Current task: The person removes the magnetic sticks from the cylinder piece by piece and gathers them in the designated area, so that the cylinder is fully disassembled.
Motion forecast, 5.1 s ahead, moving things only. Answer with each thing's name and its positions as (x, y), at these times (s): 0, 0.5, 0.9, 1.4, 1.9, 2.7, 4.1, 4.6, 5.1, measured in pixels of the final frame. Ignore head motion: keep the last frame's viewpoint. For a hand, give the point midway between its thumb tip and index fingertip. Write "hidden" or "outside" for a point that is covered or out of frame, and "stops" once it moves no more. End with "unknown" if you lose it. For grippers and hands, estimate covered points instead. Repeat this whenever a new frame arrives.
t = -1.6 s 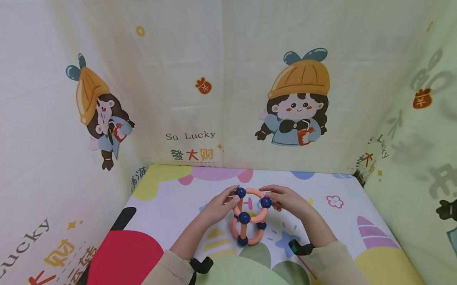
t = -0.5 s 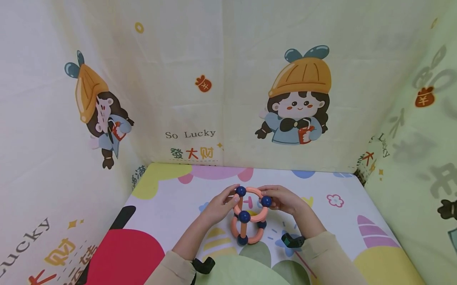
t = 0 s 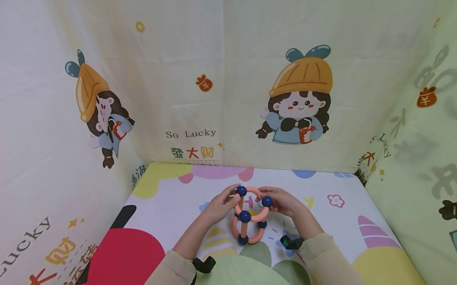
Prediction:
curved pink magnetic stick: (256, 191) (255, 191) (255, 191) (255, 191) (255, 191) (260, 192) (266, 197) stops
dark blue magnetic ball: (242, 191) (242, 191) (241, 191) (241, 191) (241, 191) (248, 188) (255, 187) stops
straight pink magnetic stick: (241, 202) (241, 202) (241, 202) (241, 202) (241, 202) (245, 198) (252, 198) stops
left hand: (241, 193) (239, 192) (228, 205) (244, 237) (246, 241) (239, 235) (234, 219) (235, 216) (234, 214)
right hand: (257, 194) (258, 196) (266, 207) (264, 218) (262, 221) (262, 224) (254, 230) stops

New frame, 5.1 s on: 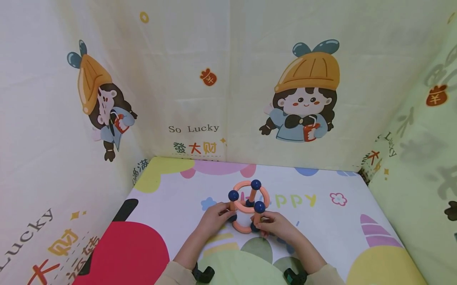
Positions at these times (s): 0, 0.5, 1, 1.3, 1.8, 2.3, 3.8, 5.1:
curved pink magnetic stick: (266, 194) (266, 194) (266, 194) (267, 197) (266, 203) (266, 203) (267, 204) (277, 203)
right hand: (255, 226) (263, 217) (259, 215) (260, 216) (261, 218) (269, 200) (265, 198) (280, 196)

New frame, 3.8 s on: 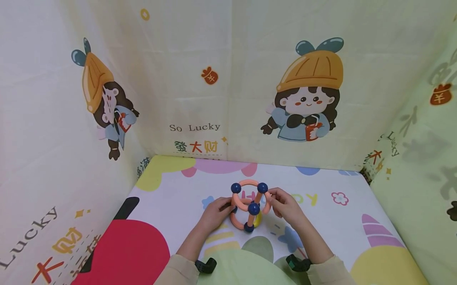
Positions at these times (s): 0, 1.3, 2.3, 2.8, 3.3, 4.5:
curved pink magnetic stick: (268, 203) (278, 203) (284, 205) (282, 203) hidden (285, 202)
right hand: (266, 197) (281, 195) (290, 199) (289, 199) (262, 202) (257, 207)

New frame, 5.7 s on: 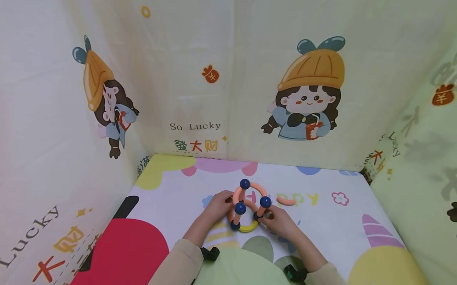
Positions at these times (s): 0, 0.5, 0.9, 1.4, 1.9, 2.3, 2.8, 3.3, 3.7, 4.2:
left hand: (238, 201) (237, 197) (232, 189) (238, 196) stops
right hand: (258, 219) (260, 219) (269, 198) (261, 198) (261, 195) (261, 190) stops

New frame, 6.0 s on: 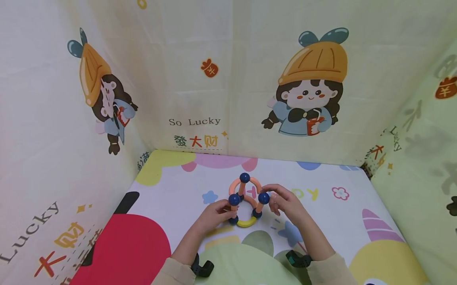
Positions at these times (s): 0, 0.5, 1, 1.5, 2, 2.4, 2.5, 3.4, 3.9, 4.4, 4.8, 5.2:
dark blue magnetic ball: (264, 198) (263, 198) (262, 194) (274, 189) (285, 185) (288, 189) stops
right hand: (267, 194) (260, 200) (260, 195) (271, 190) (285, 185) (288, 189) (288, 189) (288, 188) (271, 201) (262, 207) (259, 208) (258, 210)

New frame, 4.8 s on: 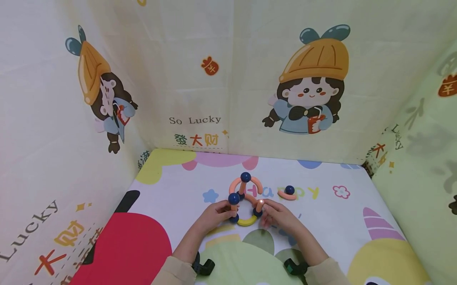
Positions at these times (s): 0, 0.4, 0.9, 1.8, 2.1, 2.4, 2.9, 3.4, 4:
straight pink magnetic stick: (260, 206) (259, 206) (260, 205) (273, 203) (279, 200) (284, 201) stops
right hand: (259, 207) (259, 209) (259, 208) (273, 204) (282, 202) (288, 202) stops

